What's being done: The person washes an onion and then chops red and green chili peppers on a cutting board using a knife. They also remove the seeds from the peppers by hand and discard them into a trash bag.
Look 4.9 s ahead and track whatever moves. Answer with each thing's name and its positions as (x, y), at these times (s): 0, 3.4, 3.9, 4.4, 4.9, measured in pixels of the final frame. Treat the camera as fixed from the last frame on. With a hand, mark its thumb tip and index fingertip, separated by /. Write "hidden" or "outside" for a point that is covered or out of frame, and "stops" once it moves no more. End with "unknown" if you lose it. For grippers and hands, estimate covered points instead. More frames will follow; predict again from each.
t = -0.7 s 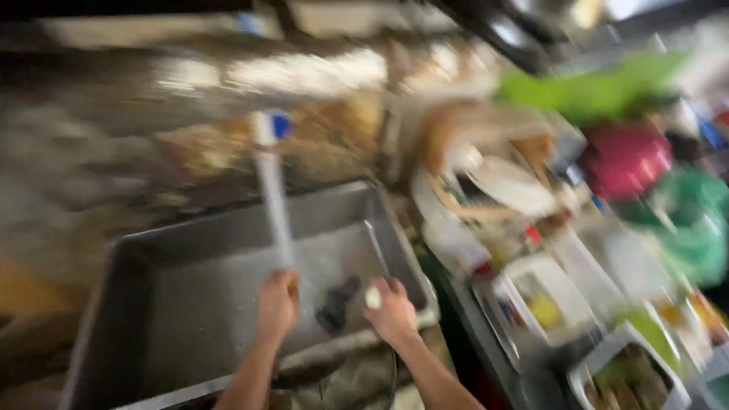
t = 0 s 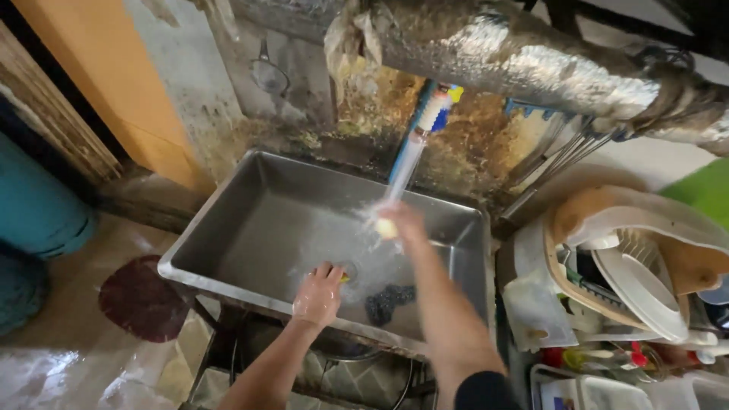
right hand: (378, 213)/(381, 206) outside unknown

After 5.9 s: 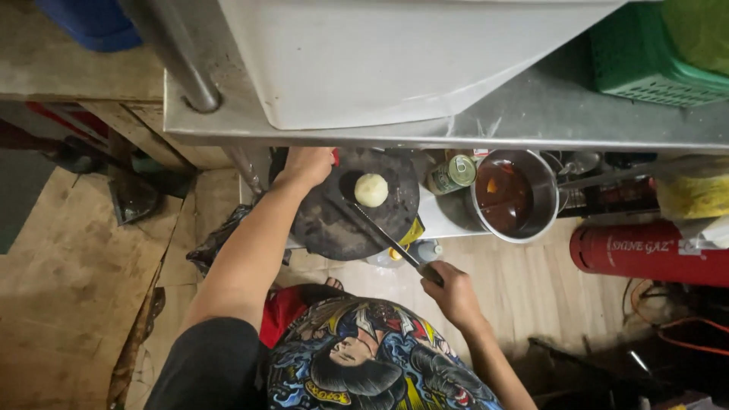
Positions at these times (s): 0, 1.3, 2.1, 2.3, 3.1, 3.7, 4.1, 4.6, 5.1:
red chili pepper: (335, 157) (326, 227) (330, 228) (330, 229) (338, 209) stops
red chili pepper: (299, 169) (299, 169) (299, 169) (299, 169) (299, 169) (309, 201) (317, 225) (337, 220) (337, 215)
kitchen knife with dark handle: (391, 240) (365, 245) (364, 239) (356, 234) (361, 207) (351, 261) (357, 238) (365, 227) (360, 219)
left hand: (334, 153)/(333, 152) (322, 218)/(321, 214) (325, 215)/(323, 222) (327, 214)/(324, 221) (320, 201)/(320, 206) (304, 180)/(304, 168) (310, 220)/(305, 214) (329, 218)/(325, 212) (331, 216)/(326, 209)
right hand: (424, 281)/(428, 271) (394, 280)/(398, 272) (387, 275)/(398, 270) (376, 264)/(386, 262) (381, 251)/(387, 247) (376, 298)/(386, 296) (381, 271)/(389, 260) (391, 260)/(400, 254) (395, 254)/(405, 253)

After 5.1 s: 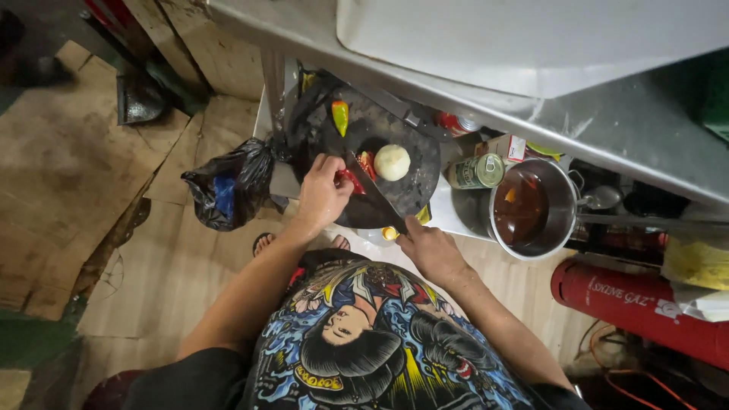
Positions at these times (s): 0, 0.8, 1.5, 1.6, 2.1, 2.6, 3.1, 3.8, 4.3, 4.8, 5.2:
red chili pepper: (351, 181) (342, 177) (355, 183) (351, 183) (357, 174) (357, 174) (357, 174) (357, 174) (371, 181) (362, 185) (330, 184)
green chili pepper: (341, 117) (341, 117) (343, 111) (347, 110) (333, 182) (338, 181) (333, 183) (340, 179) hidden hidden hidden
kitchen knife with dark handle: (375, 192) (359, 179) (385, 202) (375, 212) (365, 207) (365, 202) (352, 186) (379, 150) (358, 109) (363, 106) (363, 106)
left hand: (345, 180)/(343, 172) (343, 178)/(339, 172) (348, 122)/(341, 108) (351, 122)/(345, 105) (340, 184)/(329, 169) (334, 180)/(332, 171) (331, 181)/(330, 169) (355, 180)/(336, 155) (372, 191)/(368, 162) (356, 187)/(358, 170) (344, 193)/(343, 175)
right hand: (399, 237)/(410, 240) (374, 218)/(382, 214) (394, 246)/(403, 238) (391, 258)/(399, 250) (376, 252)/(385, 248) (378, 246)/(387, 240) (362, 225)/(372, 218) (395, 200)/(405, 186) (397, 142)/(394, 122) (389, 188)/(387, 163) (394, 181)/(394, 159)

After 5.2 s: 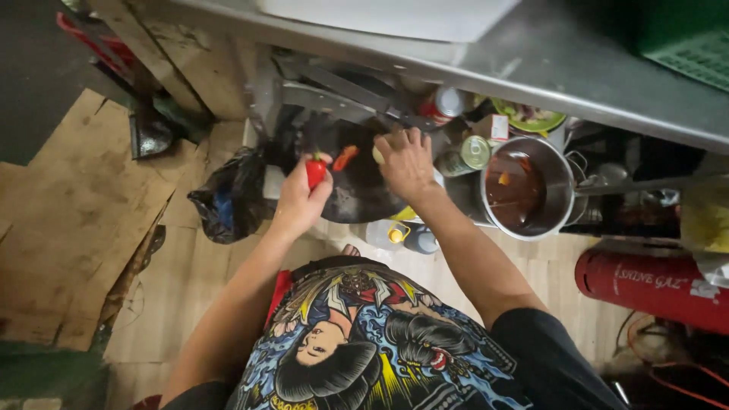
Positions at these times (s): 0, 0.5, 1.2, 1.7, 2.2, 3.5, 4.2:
red chili pepper: (344, 158) (342, 162) (219, 192) hidden hidden hidden hidden
red chili pepper: (316, 172) (238, 234) (49, 313) (40, 297) (48, 283) (111, 275) (112, 283)
left hand: (330, 179)/(326, 162) (262, 249)/(255, 228) (60, 327)/(76, 294) (22, 335)/(17, 323) outside/(7, 307) (110, 285)/(113, 291) (129, 276)/(131, 276)
right hand: (382, 167)/(379, 146) (351, 162)/(332, 145) (236, 193)/(210, 183) (101, 278)/(80, 268) (113, 272)/(94, 249) (147, 269)/(124, 248) (122, 284)/(99, 268)

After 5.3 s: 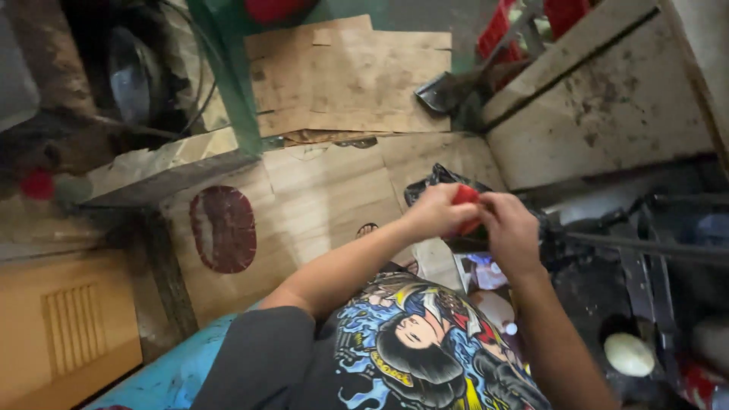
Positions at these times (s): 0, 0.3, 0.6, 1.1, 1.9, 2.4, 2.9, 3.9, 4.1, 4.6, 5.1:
red chili pepper: hidden hidden hidden (481, 221) (450, 200) (497, 226) (487, 234) (468, 218) (463, 214) (461, 225) (413, 202)
red chili pepper: (465, 198) (479, 208) (484, 202) (478, 191) (434, 179) (467, 209) hidden hidden hidden hidden hidden
left hand: (478, 213)/(475, 204) (490, 224)/(484, 220) (496, 218)/(487, 214) (486, 207)/(485, 212) (450, 187)/(452, 190) (483, 227)/(475, 206) (477, 252)/(475, 224) (472, 219)/(479, 213) (467, 217)/(472, 216) (468, 214)/(473, 208) (425, 195)/(425, 189)
right hand: (478, 209)/(481, 198) (481, 229)/(492, 219) (485, 221)/(499, 219) (489, 210)/(497, 209) (478, 199)/(484, 183) (512, 215)/(504, 210) (478, 229)/(478, 223) (476, 221)/(481, 216) (470, 222)/(473, 223) (553, 215)/(551, 213) (480, 196)/(479, 193)

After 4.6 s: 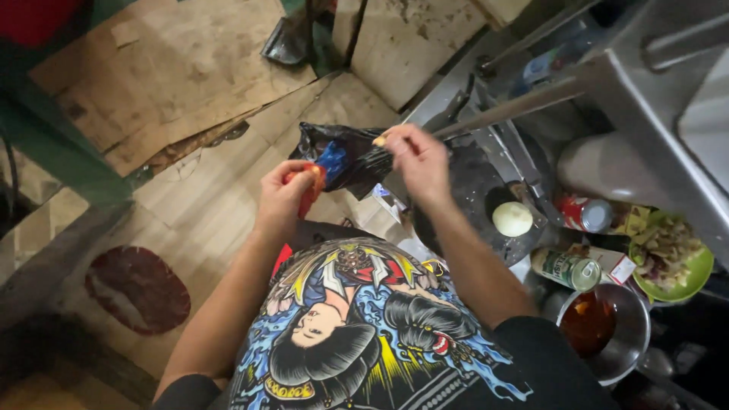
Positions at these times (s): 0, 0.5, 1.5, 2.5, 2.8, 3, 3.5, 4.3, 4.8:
red chili pepper: (311, 189) (254, 191) (441, 211) (474, 190) stops
red chili pepper: hidden hidden (329, 194) (383, 204) (381, 199) (371, 195) (348, 202) (323, 211) (319, 204)
green chili pepper: hidden hidden (302, 202) (330, 205) (339, 206) (344, 207) (328, 212) (304, 219) hidden
left hand: (312, 176)/(316, 166) (259, 178)/(257, 171) (334, 193)/(345, 168) (391, 209)/(392, 196) (383, 188)/(394, 175) (377, 183)/(385, 174) (353, 213)/(364, 187) (329, 207)/(343, 200) (314, 210)/(327, 195)
right hand: (383, 139)/(382, 137) (334, 144)/(332, 141) (442, 190)/(449, 187) (394, 204)/(402, 184) (389, 200)/(402, 177) (377, 193)/(391, 171) (349, 196)/(353, 178) (331, 209)/(341, 204) (315, 191)/(318, 192)

